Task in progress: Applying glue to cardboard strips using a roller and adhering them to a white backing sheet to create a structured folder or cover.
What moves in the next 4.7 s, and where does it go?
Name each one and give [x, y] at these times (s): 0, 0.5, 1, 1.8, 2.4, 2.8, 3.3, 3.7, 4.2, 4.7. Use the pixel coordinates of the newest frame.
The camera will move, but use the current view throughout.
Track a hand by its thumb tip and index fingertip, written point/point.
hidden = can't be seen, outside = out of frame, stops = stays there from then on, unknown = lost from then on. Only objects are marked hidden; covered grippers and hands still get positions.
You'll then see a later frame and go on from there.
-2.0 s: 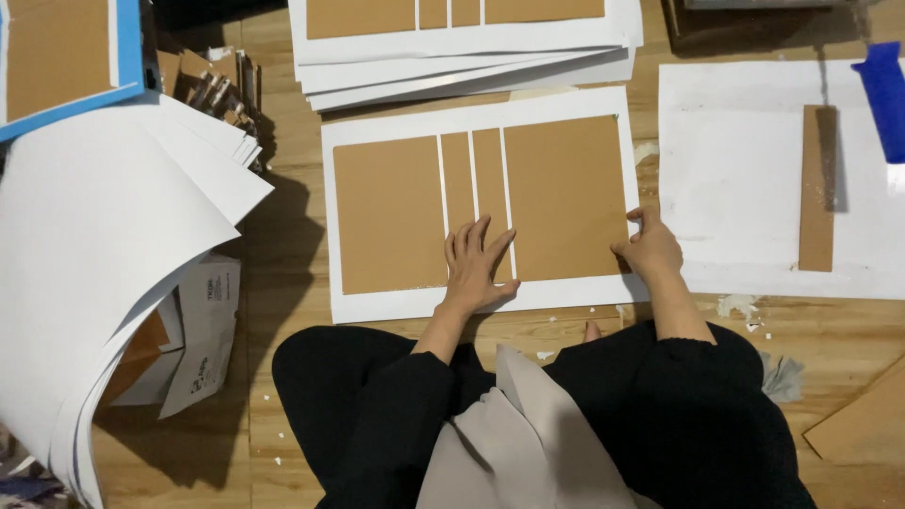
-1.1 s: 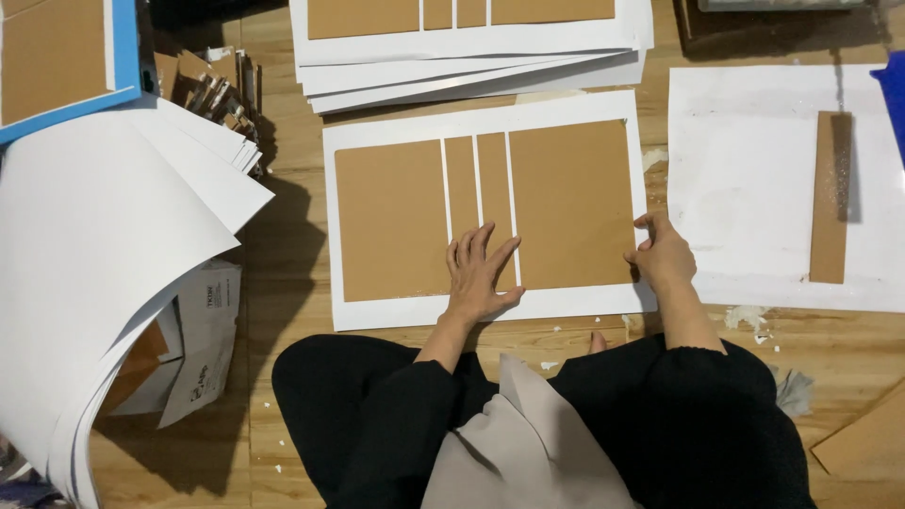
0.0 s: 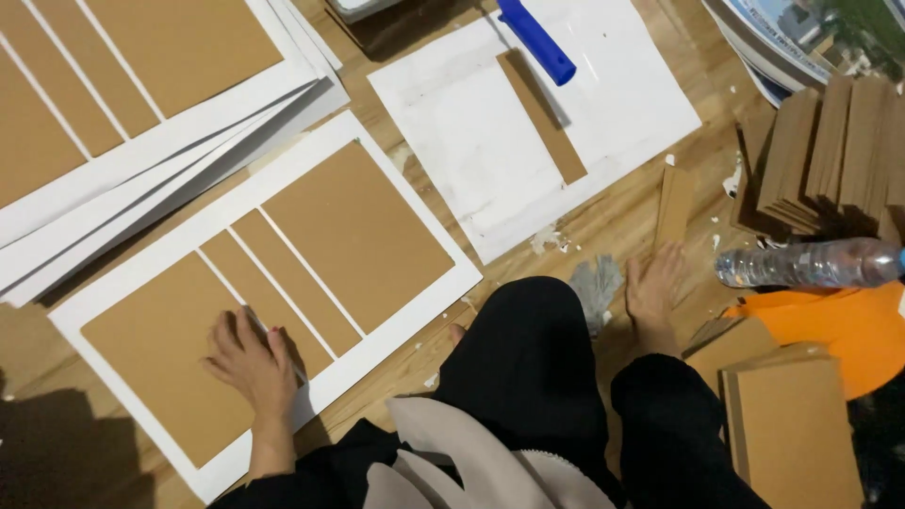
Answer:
blue and white cover sheet with cardboard panels: [271, 294] [271, 294] [271, 294] [271, 294] [271, 294] [271, 294] [271, 294] [258, 317] [260, 328] [257, 332]
left hand: [279, 325]/[245, 307] [253, 307]/[226, 279] [258, 295]/[234, 263] [353, 359]/[325, 333] [352, 360]/[324, 335] [351, 359]/[323, 334] [350, 362]/[308, 331] [181, 382]/[146, 357] [236, 347]/[193, 324] [235, 290]/[202, 261]
right hand: [628, 258]/[669, 240] [360, 255]/[357, 200] [293, 278]/[283, 241] [430, 273]/[431, 251] [420, 275]/[422, 254] [420, 274]/[422, 254] [414, 265]/[419, 254] [304, 301]/[299, 257] [290, 311]/[292, 261] [228, 300]/[227, 248]

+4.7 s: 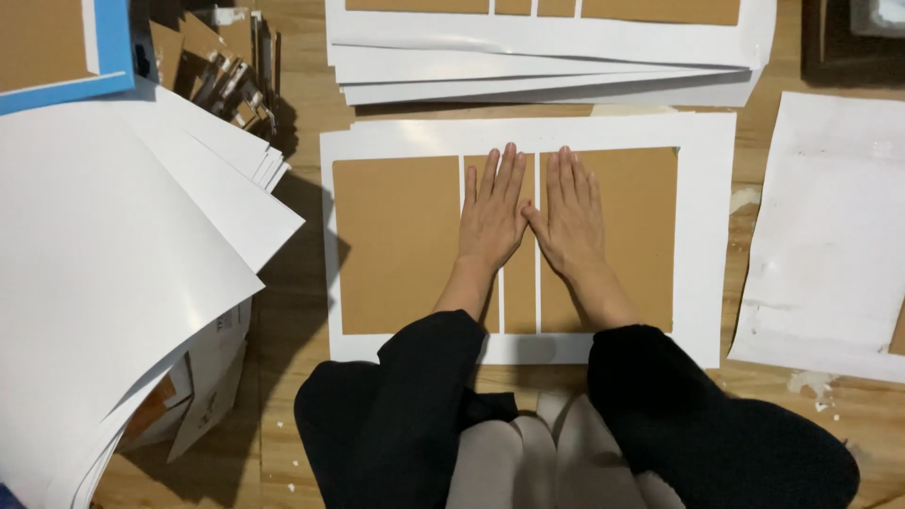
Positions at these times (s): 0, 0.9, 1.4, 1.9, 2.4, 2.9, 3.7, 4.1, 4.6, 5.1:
blue and white cover sheet with cardboard panels: [506, 243] [506, 243] [506, 243] [506, 243] [520, 238] [519, 248] [613, 175] [643, 262] [560, 224] [541, 227]
gray cloth: [850, 473] [850, 473] [850, 473] [850, 473] [850, 473] hidden hidden hidden [821, 435] [515, 260]
left hand: [527, 200]/[523, 155] [545, 278]/[532, 238] [549, 301]/[528, 256] [481, 289]/[452, 249] [373, 244]/[345, 224] [403, 169]/[386, 137] [372, 113]/[362, 66] [431, 363]/[449, 336] [492, 315]/[474, 267] [493, 289]/[488, 245]
right hand: [522, 207]/[553, 158] [561, 276]/[601, 241] [600, 278]/[647, 251] [618, 270]/[670, 247] [706, 237]/[746, 215] [650, 148]/[667, 123] outside [893, 374]/[873, 347] [793, 442]/[832, 415] [502, 284]/[497, 258]

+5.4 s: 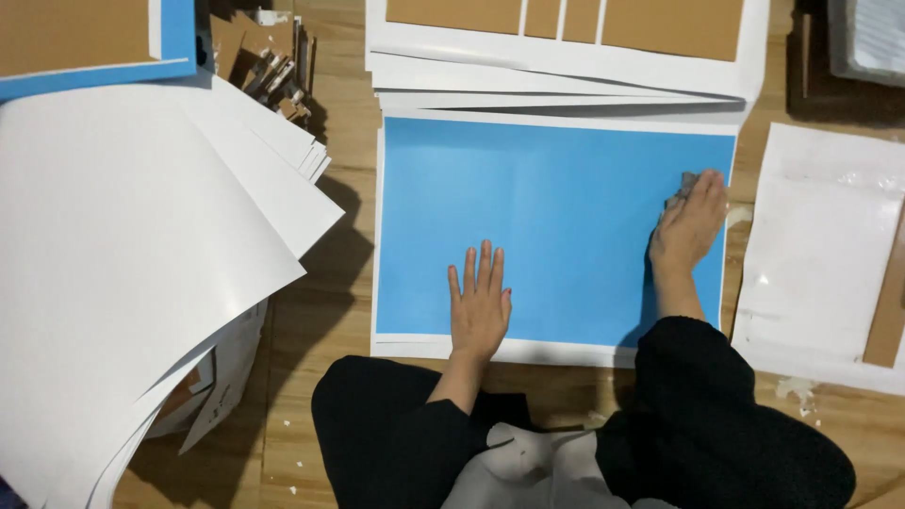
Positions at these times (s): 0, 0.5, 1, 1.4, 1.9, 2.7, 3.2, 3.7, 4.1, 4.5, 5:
blue and white cover sheet with cardboard panels: [552, 230] [552, 230] [552, 230] [552, 230] [552, 230] [552, 230] [552, 230] [552, 230] [552, 230] [579, 227] [602, 261]
gray cloth: [689, 188] [574, 153] [398, 144] [412, 191] [509, 216] [553, 231] [658, 197] [686, 295] [705, 360] [821, 362] [821, 362]
left hand: [509, 289]/[501, 251] [521, 290]/[511, 253] [462, 285]/[465, 257] [510, 292]/[506, 259] [485, 287]/[494, 248] [499, 280]/[488, 245] [508, 280]/[490, 244] [490, 278]/[500, 246] [499, 350]/[503, 293] [482, 321]/[484, 321] [489, 341]/[493, 344]
right hand: [659, 203]/[689, 171] [571, 177]/[569, 145] [391, 195]/[385, 151] [429, 234]/[415, 200] [515, 242]/[507, 204] [546, 246]/[563, 211] [642, 212]/[677, 186] [466, 336]/[475, 301] [739, 340]/[791, 337] [721, 344]/[726, 322] [737, 357]/[732, 356]

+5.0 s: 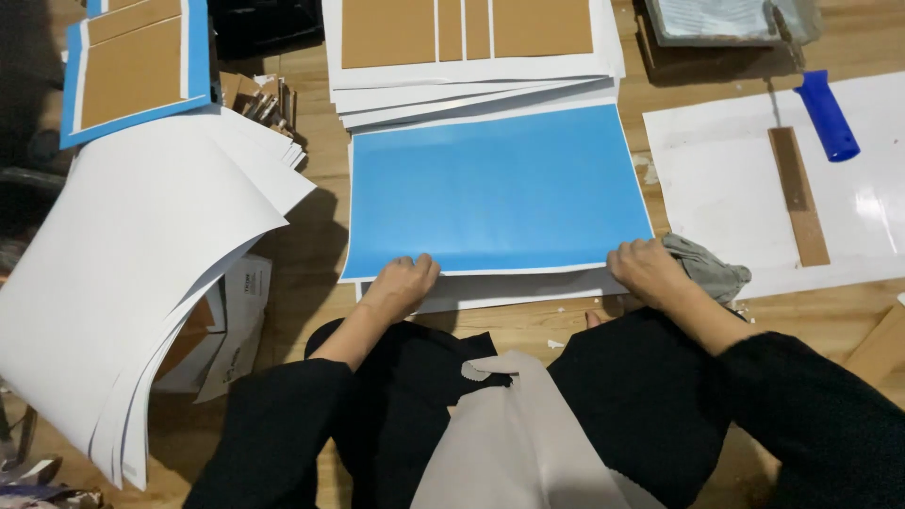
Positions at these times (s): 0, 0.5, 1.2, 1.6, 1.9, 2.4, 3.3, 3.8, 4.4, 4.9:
blue and white cover sheet with cardboard panels: [495, 195] [511, 140] [498, 196] [522, 82] [489, 12] [468, 12] [531, 1] stops
narrow cardboard strip: [880, 344] [880, 344] [880, 344] [880, 344] [880, 344] [880, 344] [880, 344] [900, 332] [873, 177] [819, 173]
left hand: [421, 269]/[424, 270] [345, 96]/[343, 98] [340, 166]/[340, 158] [328, 33]/[326, 10] outside [383, 114]/[341, 92] [492, 293]/[466, 247] [494, 288]/[466, 251] [614, 308]/[634, 281] [680, 282]/[713, 265]
right hand: [628, 258]/[626, 260] [784, 88]/[780, 77] [667, 170]/[669, 163] [706, 92]/[713, 67] outside [586, 88]/[622, 50] [899, 359]/outside [857, 362]/[875, 377] [897, 224]/[898, 215] [847, 206]/[844, 193]

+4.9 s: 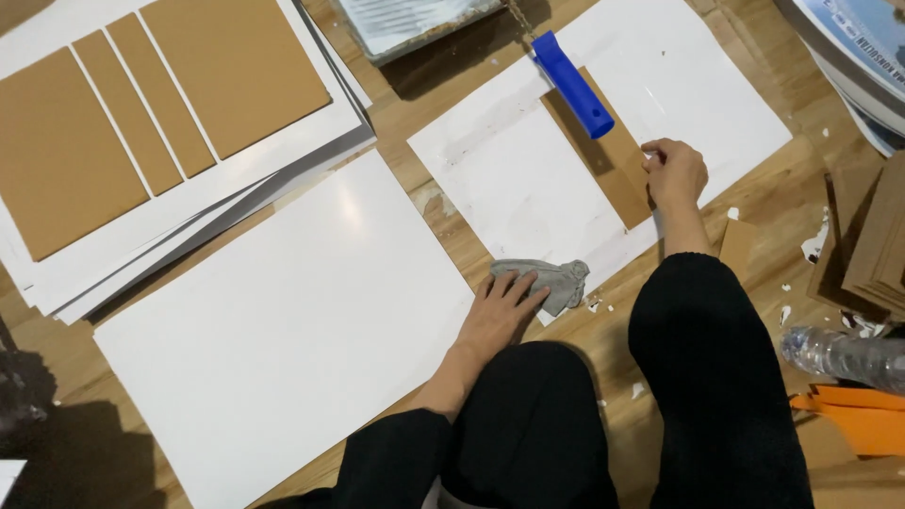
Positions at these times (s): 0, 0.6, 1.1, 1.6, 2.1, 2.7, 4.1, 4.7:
gray cloth: [549, 283] [514, 320] [483, 354] [495, 337] hidden hidden hidden hidden
blue-handled glue roller: [568, 79] [568, 79] [568, 79] [568, 79] [568, 79] [568, 79] [568, 79] [536, 37]
narrow cardboard strip: [617, 141] [614, 140] [614, 140] [614, 140] [614, 140] [619, 157] [579, 157] [579, 157]
narrow cardboard strip: [597, 160] [597, 160] [597, 160] [597, 160] [597, 160] [577, 142] [565, 165] [565, 165]
large cardboard panel: outside outside outside [830, 443] [546, 216] [512, 193] stops
left hand: [528, 315]/[550, 289] [520, 332]/[539, 327] [495, 339]/[505, 319] [483, 343]/[496, 328] [518, 334]/[536, 318] [529, 338]/[533, 310] [506, 288]/[482, 261] [517, 314]/[519, 306]
right hand: [653, 165]/[646, 153] [775, 450]/[817, 437] outside outside [613, 171]/[612, 164] [577, 162]/[586, 144] [638, 126]/[658, 100] [550, 86]/[518, 33]

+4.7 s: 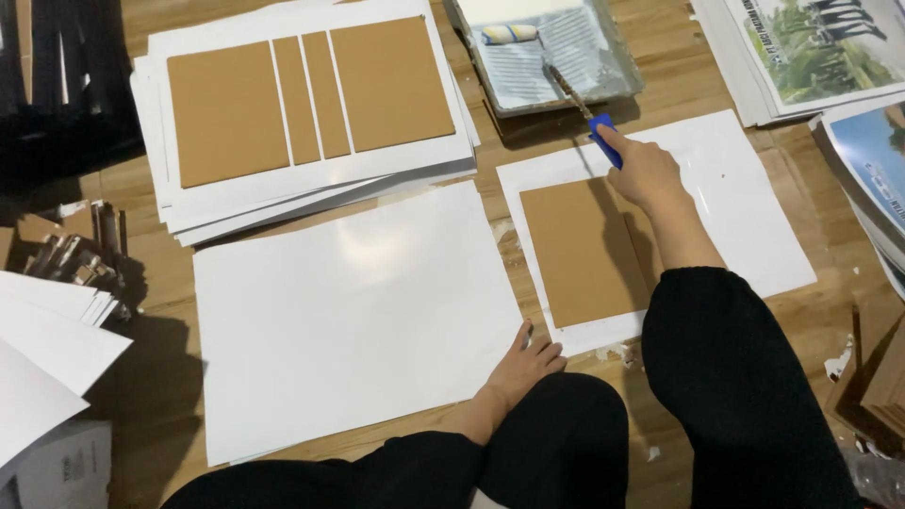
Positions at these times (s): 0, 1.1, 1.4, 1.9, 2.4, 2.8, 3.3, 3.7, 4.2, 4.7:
blue-handled glue roller: [604, 136] [654, 343] [709, 483] [635, 334] [781, 485] [706, 329] [764, 425] [727, 394] [770, 484] [730, 467]
right hand: [626, 178]/[606, 132] [669, 396]/[648, 346] outside/[708, 483] [650, 384]/[632, 335] outside/[782, 482] [722, 374]/[704, 319] [790, 484]/[762, 422] [746, 447]/[726, 391] outside/[770, 482] outside/[738, 475]

